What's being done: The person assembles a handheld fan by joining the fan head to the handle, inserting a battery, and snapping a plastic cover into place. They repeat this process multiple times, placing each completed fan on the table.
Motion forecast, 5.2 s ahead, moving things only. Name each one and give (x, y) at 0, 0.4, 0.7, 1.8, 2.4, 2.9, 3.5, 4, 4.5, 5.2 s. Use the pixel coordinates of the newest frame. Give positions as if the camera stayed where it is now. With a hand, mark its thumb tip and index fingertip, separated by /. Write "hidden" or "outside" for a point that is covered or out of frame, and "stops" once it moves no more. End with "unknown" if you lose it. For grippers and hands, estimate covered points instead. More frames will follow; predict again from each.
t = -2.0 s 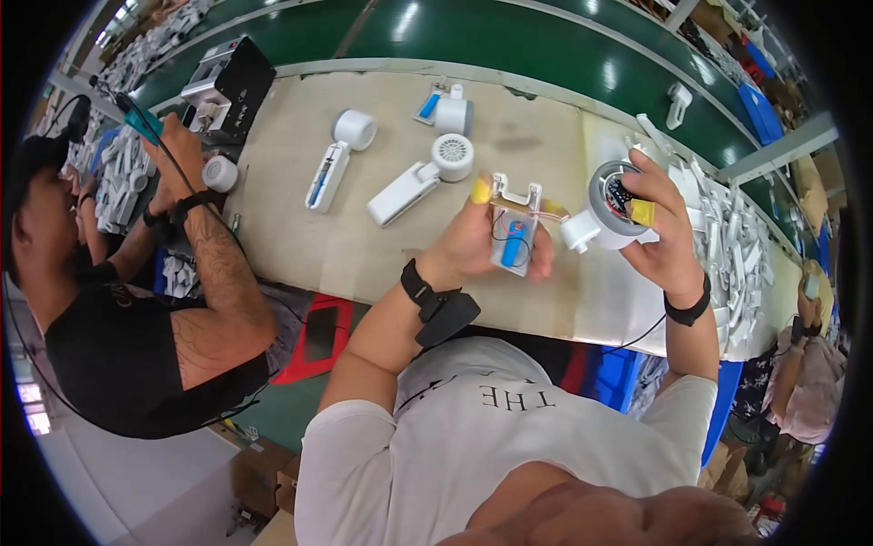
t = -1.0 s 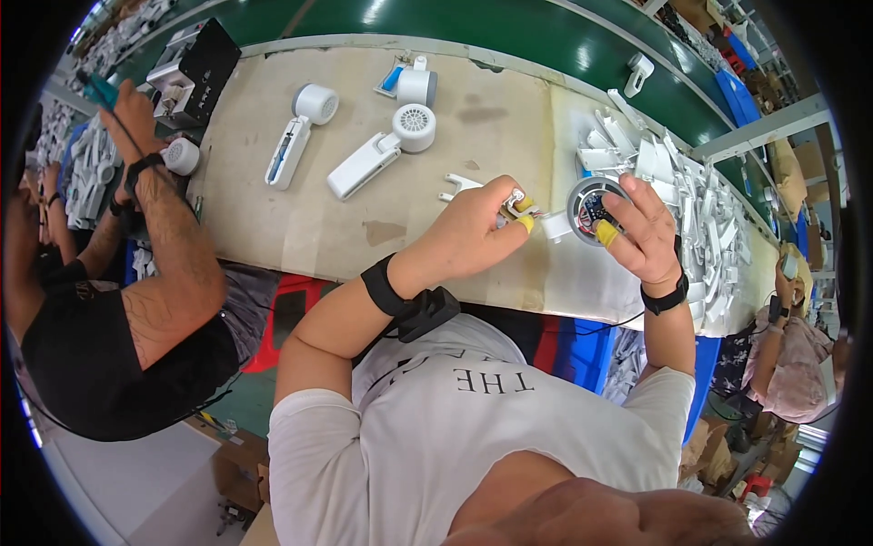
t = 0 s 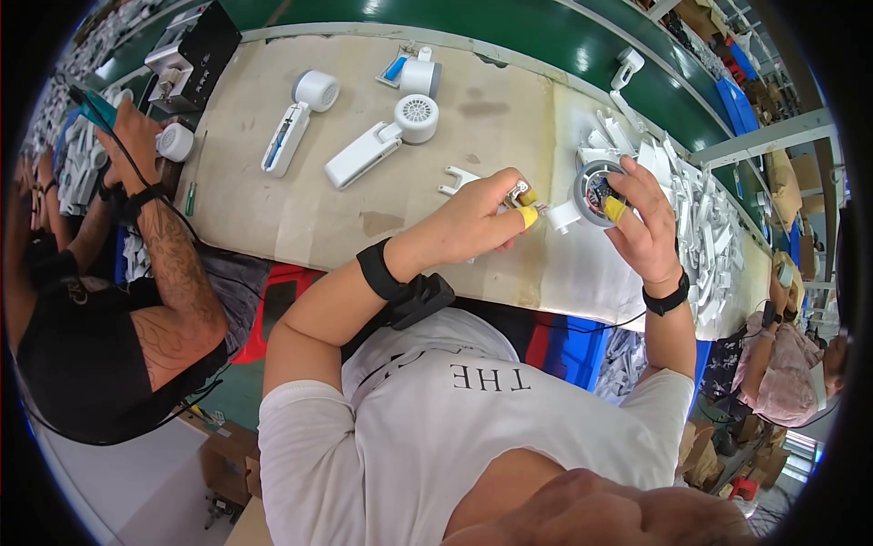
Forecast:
white handheld fan: (573, 209) (568, 212) (561, 220) (540, 243) (501, 168) (490, 156) (470, 157) (475, 135) (323, 120) (316, 126)
white handheld fan: (626, 68) (626, 68) (626, 68) (626, 68) (626, 68) (626, 68) (626, 68) (626, 68) (626, 68) (493, 28)
white plastic handle cover: hidden hidden hidden (635, 187) (614, 166) (559, 196) (538, 193) (516, 181) hidden hidden
left hand: (523, 216)/(527, 208) (524, 221)/(517, 201) (522, 235)/(515, 211) (526, 261)/(519, 263) (505, 178)/(515, 172) (501, 165)/(508, 144) (493, 168)/(491, 133) (497, 145)/(504, 124) (318, 146)/(306, 130) (365, 132)/(355, 114)

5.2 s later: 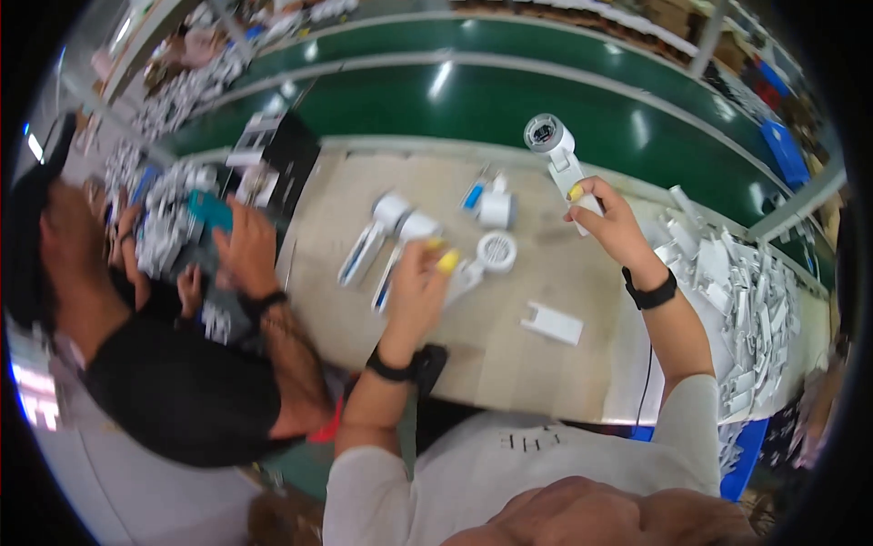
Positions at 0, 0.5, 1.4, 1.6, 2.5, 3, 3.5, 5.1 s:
white handheld fan: (563, 167) (345, 219) (317, 270) (317, 270) hidden hidden hidden hidden
white handheld fan: (491, 205) (491, 205) (558, 184) (610, 213) (613, 337) (605, 371) (635, 354) (599, 353)
left hand: (452, 264)/(441, 245) (363, 229)/(346, 213) (490, 283)/(494, 268) (491, 257)/(522, 262) (588, 348)/(602, 325) (602, 357)/(618, 342) (597, 356)/(600, 345) (581, 368)/(576, 362)
right hand: (574, 214)/(574, 198) (487, 345)/(461, 324) (567, 207)/(561, 149) (617, 242)/(624, 163) (661, 314)/(639, 289) (603, 378)/(619, 319) (653, 335)/(675, 337) (607, 366)/(608, 318)

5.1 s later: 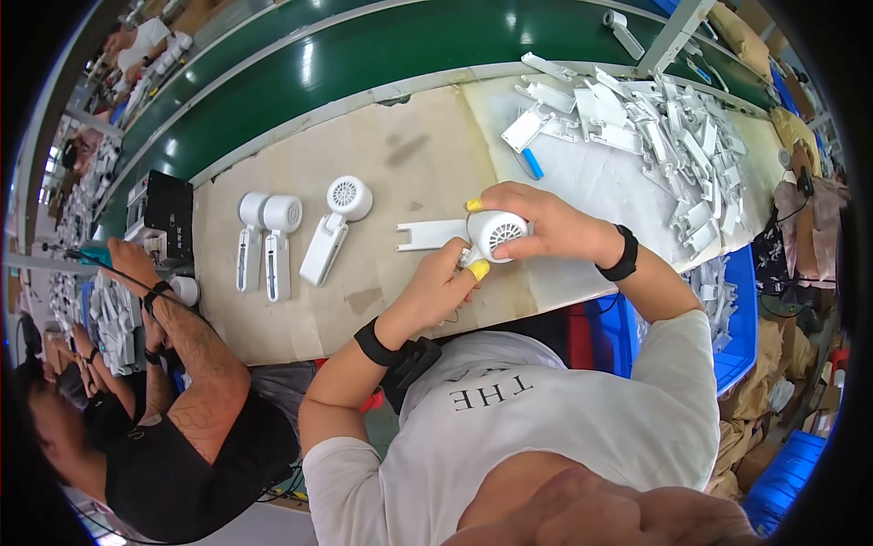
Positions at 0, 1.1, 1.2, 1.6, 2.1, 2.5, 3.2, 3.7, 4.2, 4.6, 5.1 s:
white handheld fan: (486, 244) (413, 182) (401, 184) (386, 190) (390, 200) (387, 210) (367, 205) (241, 244) (239, 257) (240, 269) (240, 269)
white handheld fan: (334, 228) (334, 228) (334, 228) (334, 228) (334, 228) (334, 228) (334, 228) (334, 228) (334, 228) (335, 226) (395, 219)
white plastic handle cover: (525, 128) (502, 193) (485, 195) (450, 200) (440, 205) (428, 205) (412, 223) hidden hidden hidden hidden
left hand: (482, 268)/(478, 264) (426, 185)/(425, 164) (415, 190)/(415, 168) (402, 192)/(399, 168) (403, 202)/(396, 175) (408, 205)/(392, 184) (370, 209)/(371, 182) (252, 259)/(233, 251) (258, 246)/(238, 233) (338, 248)/(318, 222) (400, 242)/(391, 223)
right hand: (500, 254)/(477, 207) (502, 179)/(494, 145) (491, 216)/(476, 168) (472, 215)/(446, 169) (460, 216)/(429, 169) (442, 221)/(418, 170) (435, 249)/(448, 234) (447, 250)/(425, 223) (450, 247)/(426, 222) (449, 249)/(425, 224) (432, 248)/(422, 199)

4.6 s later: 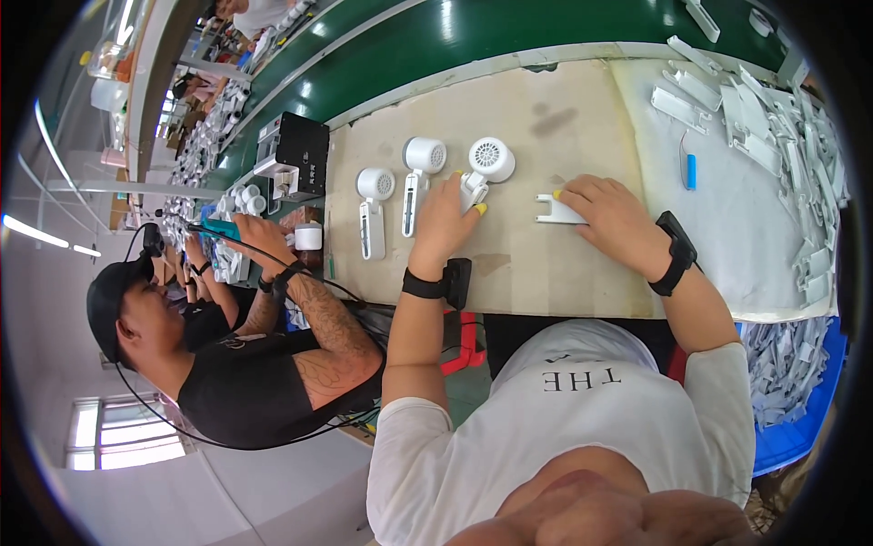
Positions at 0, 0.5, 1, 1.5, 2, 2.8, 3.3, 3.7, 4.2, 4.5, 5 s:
white handheld fan: (476, 184) (550, 184) (618, 172) (632, 165) (613, 164) (567, 151) (546, 151) (528, 164) (490, 163) (524, 177) (605, 183)
white plastic handle cover: hidden hidden hidden hidden hidden (578, 182) (585, 174) (585, 184) (637, 204) (628, 164) (639, 197)
left hand: (476, 205)/(459, 176) (539, 212)/(533, 192) (590, 216)/(587, 183) (603, 204)/(596, 172) (553, 162)/(601, 176) (531, 161)/(542, 129) (553, 158)/(558, 131) (555, 170)/(575, 141) (526, 156)/(549, 134) (552, 167)/(576, 158) (606, 200)/(613, 192)
right hand: (585, 229)/(566, 199) (568, 226)/(566, 173) (613, 162)/(608, 121) (622, 143)/(618, 115) (624, 154)/(605, 119) (597, 195)/(584, 153) (599, 187)/(594, 147) (590, 190)/(584, 161) (614, 210)/(621, 177) (636, 173)/(641, 133) (629, 167)/(633, 125)

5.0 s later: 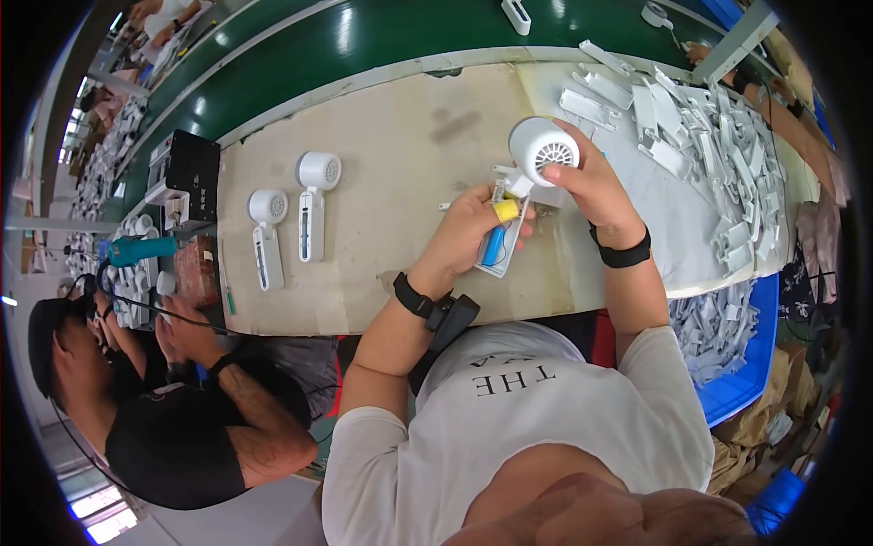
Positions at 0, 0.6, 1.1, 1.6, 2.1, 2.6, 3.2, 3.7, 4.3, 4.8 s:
white handheld fan: (521, 187) (526, 195) (525, 196) (517, 191) (512, 186) (453, 171) (421, 168) (373, 162) (400, 175) (394, 195)
white plastic handle cover: (450, 209) (450, 209) (450, 209) (450, 209) (450, 209) (450, 209) (450, 209) (468, 217) (451, 175) (439, 181)
white plastic handle cover: (548, 197) hidden hidden hidden hidden hidden (529, 186) stops
left hand: (514, 203)/(519, 194) (513, 215)/(530, 210) (521, 226)/(521, 211) (516, 222)/(501, 201) (515, 215)/(505, 204) (454, 176)/(460, 157) (433, 169)/(439, 145) (376, 164)/(379, 133) (427, 175)/(417, 137) (423, 183)/(407, 156)
right hand: (538, 168)/(539, 126) (571, 198)/(534, 120) (568, 203)/(538, 121) (537, 211)/(535, 133) (523, 197)/(519, 132) (498, 201)/(496, 147) (556, 201)/(547, 176) (486, 231)/(465, 196) (477, 187)/(446, 150) (456, 200)/(436, 157)

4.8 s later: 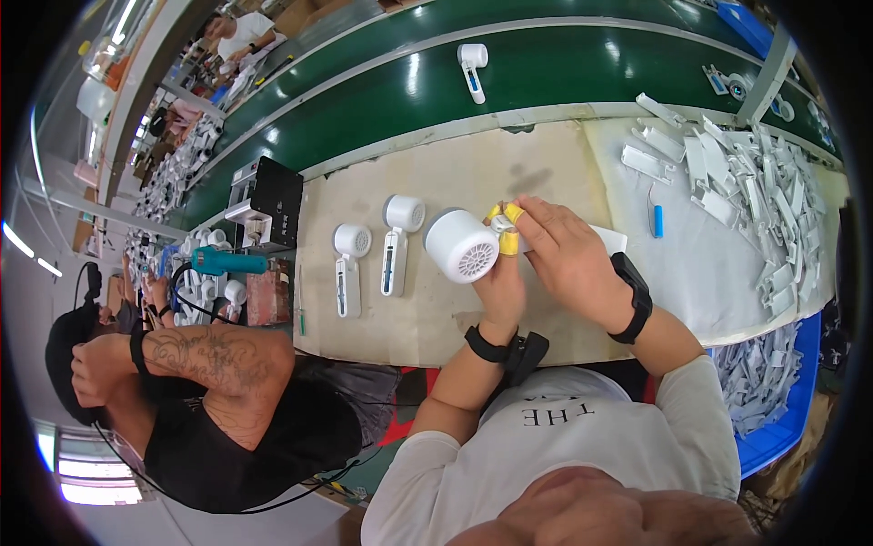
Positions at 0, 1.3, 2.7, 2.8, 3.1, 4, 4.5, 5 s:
white handheld fan: (480, 242) (393, 243) hidden hidden (350, 270) stops
white handheld fan: (472, 70) (472, 70) (383, 225) (386, 223) (383, 238) stops
white handheld fan: hidden hidden (727, 74) (727, 74) (693, 73) (567, 149) (553, 241) (536, 247)
left hand: (504, 233)/(491, 207) (396, 258)/(381, 242) (382, 240)/(372, 233) (382, 240)/(372, 231) (493, 256)/(492, 229) (492, 193)/(492, 157) (518, 214)/(534, 203) (498, 213)/(522, 204)
right hand: (533, 250)/(519, 210) (539, 270)/(535, 251) (605, 221)/(606, 203) (623, 195)/(625, 179) (698, 94)/(698, 75) (599, 147)/(582, 98) (609, 195)/(586, 163) (582, 261)/(575, 190)

